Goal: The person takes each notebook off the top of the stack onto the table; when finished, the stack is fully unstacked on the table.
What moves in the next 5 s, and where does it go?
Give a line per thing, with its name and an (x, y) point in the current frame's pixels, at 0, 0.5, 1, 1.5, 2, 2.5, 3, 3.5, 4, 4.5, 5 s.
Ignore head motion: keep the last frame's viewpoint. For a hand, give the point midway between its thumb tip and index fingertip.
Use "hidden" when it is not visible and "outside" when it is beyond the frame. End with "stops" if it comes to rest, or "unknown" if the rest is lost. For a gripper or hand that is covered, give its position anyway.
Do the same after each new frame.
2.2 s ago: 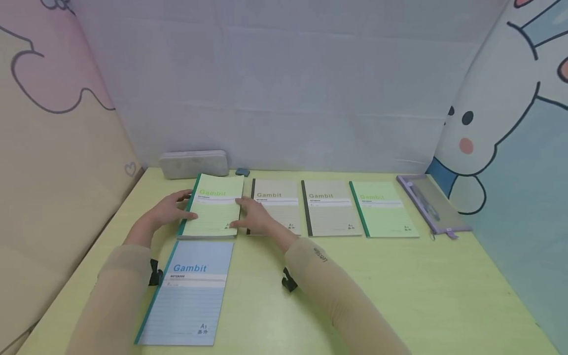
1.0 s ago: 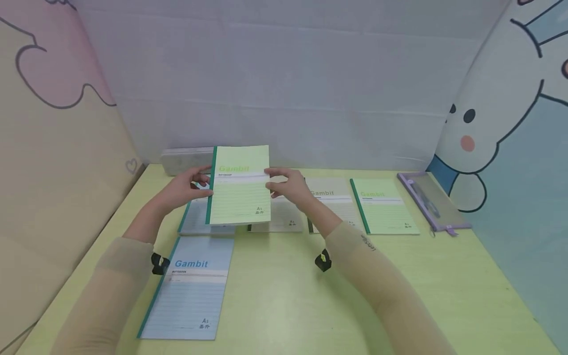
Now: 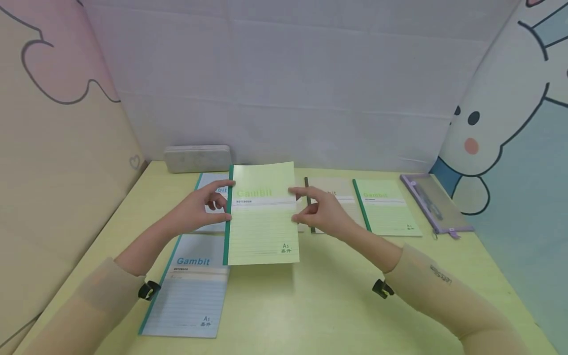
light green Gambit notebook: (263, 213) (272, 246) (277, 275) (276, 280) stops
left hand: (232, 200) (244, 230) (251, 258) (251, 265) (251, 264) (236, 237) (216, 206) (201, 199) (195, 201) stops
right hand: (289, 206) (296, 239) (300, 265) (298, 271) (296, 269) (290, 238) (273, 211) (250, 207) (234, 209) (233, 213) unknown

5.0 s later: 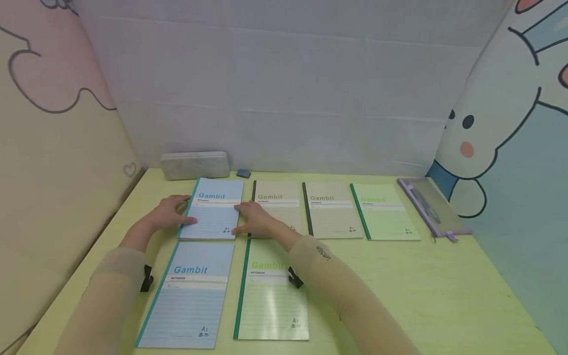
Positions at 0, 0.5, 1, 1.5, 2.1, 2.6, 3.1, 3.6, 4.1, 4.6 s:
light blue Gambit notebook: (213, 207) (213, 206) (213, 203) (218, 194) (236, 180) (266, 174) (300, 184) (336, 223) (346, 260) (348, 279)
left hand: (192, 208) (190, 205) (190, 201) (193, 190) (211, 179) (235, 172) (267, 179) (302, 212) (318, 245) (320, 265)

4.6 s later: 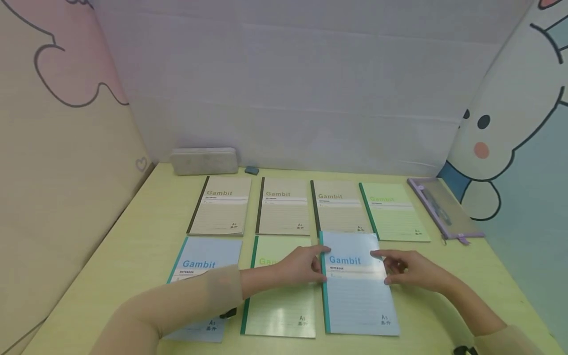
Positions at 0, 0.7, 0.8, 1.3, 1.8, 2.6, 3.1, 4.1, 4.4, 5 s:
left hand: (328, 265) (327, 271) (327, 269) (308, 240) (270, 214) (218, 192) (206, 195) (203, 205) (202, 205) (201, 194)
right hand: (376, 268) (375, 267) (374, 261) (363, 228) (331, 206) (275, 182) (248, 196) (239, 214) stops

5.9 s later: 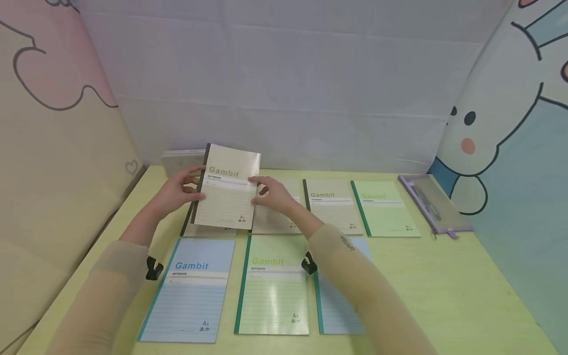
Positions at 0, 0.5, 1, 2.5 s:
beige Gambit notebook: (227, 187) (247, 174) (277, 170) (394, 239)
left hand: (203, 180) (221, 168) (247, 166) (362, 229)
right hand: (248, 190) (269, 174) (301, 165) (414, 226)

